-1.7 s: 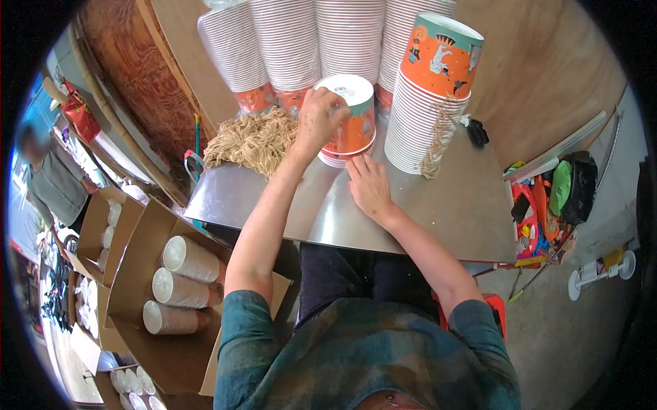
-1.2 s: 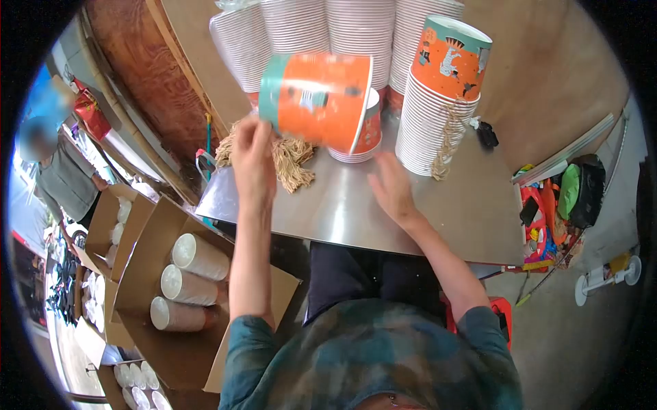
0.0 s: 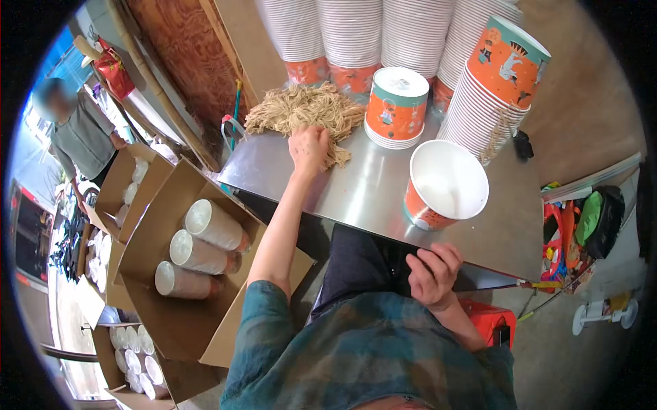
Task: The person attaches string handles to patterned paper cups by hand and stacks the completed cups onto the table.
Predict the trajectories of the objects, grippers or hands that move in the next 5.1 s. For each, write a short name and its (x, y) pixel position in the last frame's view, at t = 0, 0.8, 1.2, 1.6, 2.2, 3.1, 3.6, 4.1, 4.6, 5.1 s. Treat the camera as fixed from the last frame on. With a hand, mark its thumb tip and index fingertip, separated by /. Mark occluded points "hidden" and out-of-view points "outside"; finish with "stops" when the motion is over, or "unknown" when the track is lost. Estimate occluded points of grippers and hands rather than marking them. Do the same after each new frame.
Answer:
piece of tan twine: hidden (364, 178) (365, 215) (369, 213) (372, 217) (369, 212) (355, 194) (358, 203) stops
left hand: (326, 131)/(321, 132) (380, 207)/(377, 207) (400, 261)/(399, 259) (389, 249)/(381, 233) (399, 251)/(397, 250) (393, 243)/(391, 242) (387, 206)/(386, 205) (410, 202)/(405, 198) (414, 206)/(409, 201) (421, 205)/(417, 202)
right hand: (416, 266)/(410, 257) (399, 253)/(406, 227) (407, 274)/(400, 263) (417, 267)/(402, 269) (432, 249)/(426, 246) (430, 233)/(441, 214) (488, 213)/(482, 205) (443, 210)/(438, 198) (445, 214)/(440, 202) (449, 200)/(442, 188)

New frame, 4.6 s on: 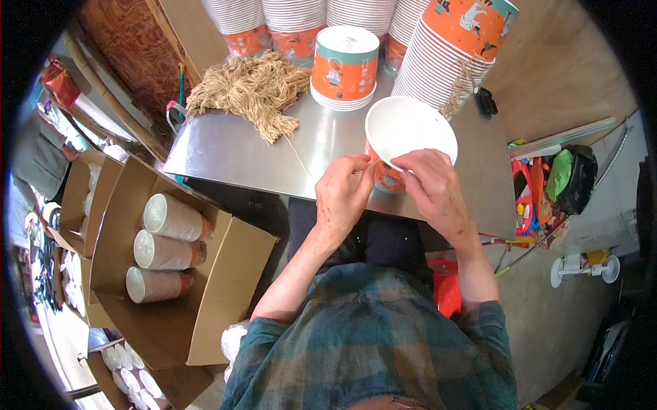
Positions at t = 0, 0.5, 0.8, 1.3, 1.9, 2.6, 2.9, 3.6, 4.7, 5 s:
piece of tan twine: (310, 176) (311, 176) (314, 177) (364, 173) (329, 166) (312, 163) (312, 163) (319, 168) (326, 174) (327, 176)
left hand: (370, 169)/(364, 165) (378, 167)/(373, 165) (375, 167)/(371, 162) (364, 179)/(361, 175) (367, 175)/(373, 178) (361, 180)/(371, 168) (357, 183)/(369, 168) (367, 175)/(364, 172) (360, 178)/(373, 178) (367, 179)/(376, 180)
right hand: (406, 175)/(399, 162) (409, 160)/(400, 147) (392, 159)/(384, 156) (419, 131)/(420, 132) (389, 190)/(386, 182) (372, 156)/(354, 156) (372, 166)/(368, 167) (387, 158)/(392, 153) (386, 186)/(385, 174) (386, 188)/(386, 179)

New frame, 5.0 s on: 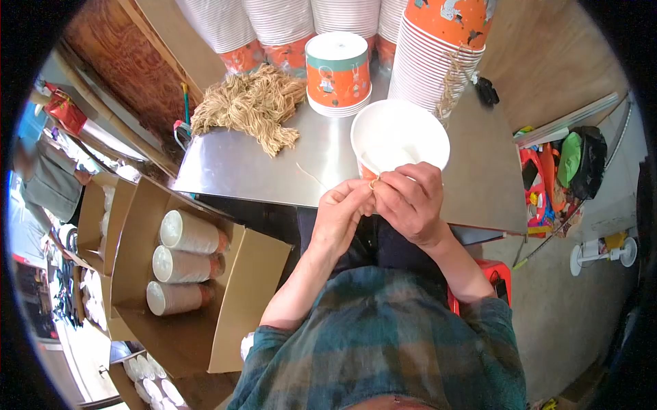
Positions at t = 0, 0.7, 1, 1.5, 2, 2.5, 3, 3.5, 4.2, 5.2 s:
orange patterned paper cup: (398, 146) (397, 146) (397, 146) (395, 150) (395, 150) (395, 151) (365, 151) (365, 151) (365, 152) (383, 149)
piece of tan twine: (322, 186) (322, 186) (324, 186) (331, 192) (345, 222) (353, 233) (386, 255) (382, 254) (366, 240) (364, 136)
left hand: (363, 185)/(373, 185) (363, 189)/(372, 195) (364, 187)/(371, 194) (367, 201)/(371, 205) (367, 232)/(376, 239) (370, 249)/(373, 257) (378, 277)/(380, 278) (374, 274)/(375, 270) (355, 262)/(355, 259) (323, 152)/(319, 152)
right hand: (382, 192)/(379, 185) (378, 191)/(375, 178) (383, 187)/(380, 179) (400, 175)/(399, 168) (383, 211)/(369, 208) (391, 196)/(380, 199) (403, 193)/(392, 192) (396, 191)/(403, 183) (400, 188)/(402, 188) (430, 131)/(426, 123)

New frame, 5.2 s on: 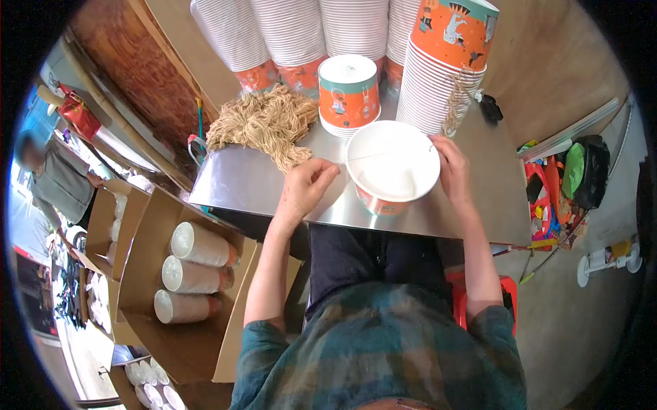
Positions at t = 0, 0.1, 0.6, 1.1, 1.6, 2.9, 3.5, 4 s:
piece of tan twine: (374, 156) (371, 155) (360, 179) (359, 188) (361, 188) (367, 175) (367, 165) (379, 159)
left hand: (336, 171)/(332, 171) (337, 181)/(335, 180) (329, 222)/(329, 217) (337, 220)/(347, 220) (336, 226)/(346, 225) (368, 223)/(364, 220) (364, 199)/(360, 200) (371, 195)/(366, 198)
right hand: (436, 150)/(432, 143) (440, 144)/(436, 135) (416, 197)/(413, 189) (404, 219)/(399, 204) (376, 235)/(378, 232) (378, 214)/(382, 212) (400, 174)/(403, 172) (387, 174)/(387, 171)

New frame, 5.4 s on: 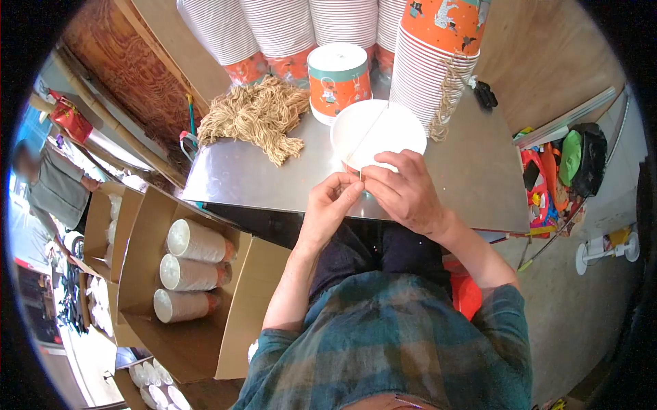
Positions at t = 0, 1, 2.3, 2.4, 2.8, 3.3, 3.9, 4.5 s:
piece of tan twine: (359, 141) (340, 170) (365, 148) (365, 148) (367, 148) (365, 151) (364, 150) (359, 159)
right hand: (377, 189)/(374, 183) (360, 179)/(356, 177) (374, 192)/(376, 183) (375, 192)/(376, 182) (375, 191)/(377, 185) (376, 194)/(376, 188) (377, 192)/(378, 187) (380, 191)/(383, 186)

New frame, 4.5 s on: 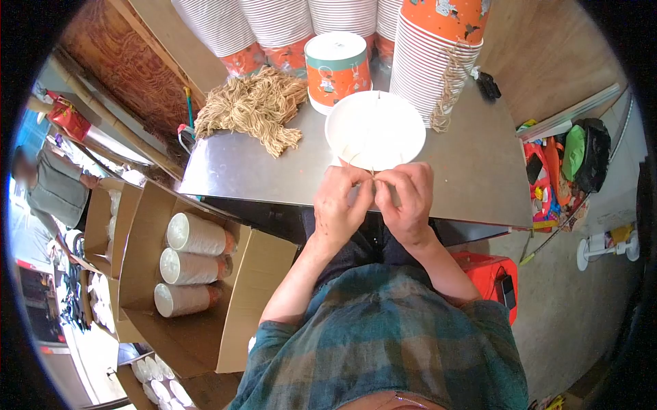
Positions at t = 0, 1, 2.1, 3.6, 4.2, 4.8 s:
right hand: (379, 183)/(382, 178) (379, 179)/(381, 175) (383, 182)/(382, 174) (385, 195)/(379, 189) (385, 192)/(385, 187) (385, 183)/(381, 173)

